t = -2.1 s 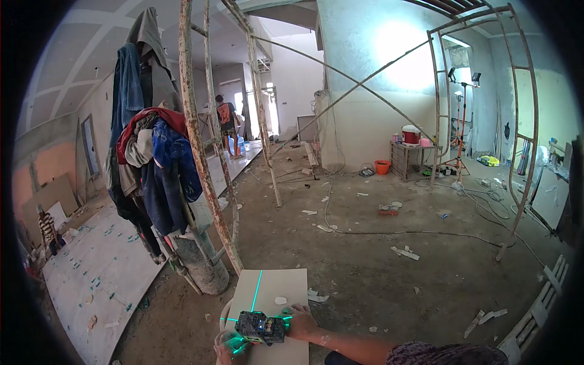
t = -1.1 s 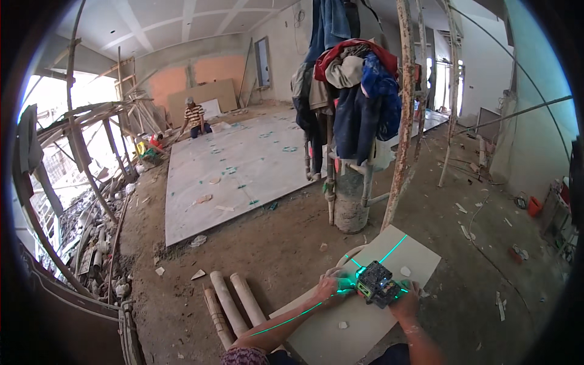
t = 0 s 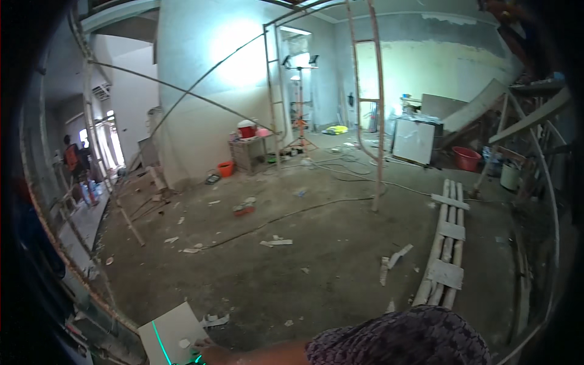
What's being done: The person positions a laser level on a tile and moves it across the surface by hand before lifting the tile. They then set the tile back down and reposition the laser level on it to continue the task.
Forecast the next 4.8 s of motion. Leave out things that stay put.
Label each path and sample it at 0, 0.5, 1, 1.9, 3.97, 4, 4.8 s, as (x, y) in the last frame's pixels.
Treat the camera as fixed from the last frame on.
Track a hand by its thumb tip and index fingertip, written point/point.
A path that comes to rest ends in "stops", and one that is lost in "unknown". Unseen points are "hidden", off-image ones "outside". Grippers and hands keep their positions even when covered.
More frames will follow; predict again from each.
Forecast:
left hand: outside/(158, 362) (170, 361)/(163, 355) (171, 360)/(165, 355) (175, 360)/(170, 357) outside stops

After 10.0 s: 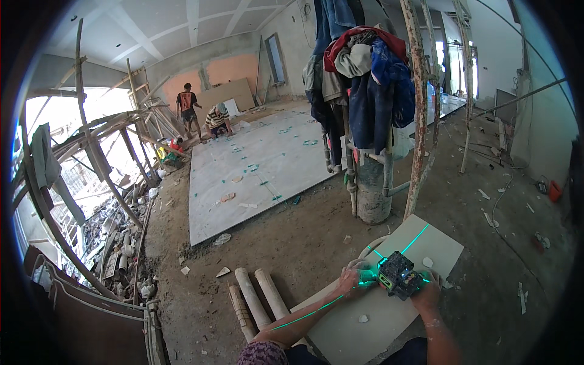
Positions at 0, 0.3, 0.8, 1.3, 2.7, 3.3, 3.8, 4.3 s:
left hand: (372, 281)/(373, 273) (372, 280)/(373, 272) (370, 279)/(372, 271) (371, 278)/(371, 268) (372, 274)/(368, 274) (375, 272)/(373, 270) (379, 272)/(377, 269) (381, 271)/(380, 268)

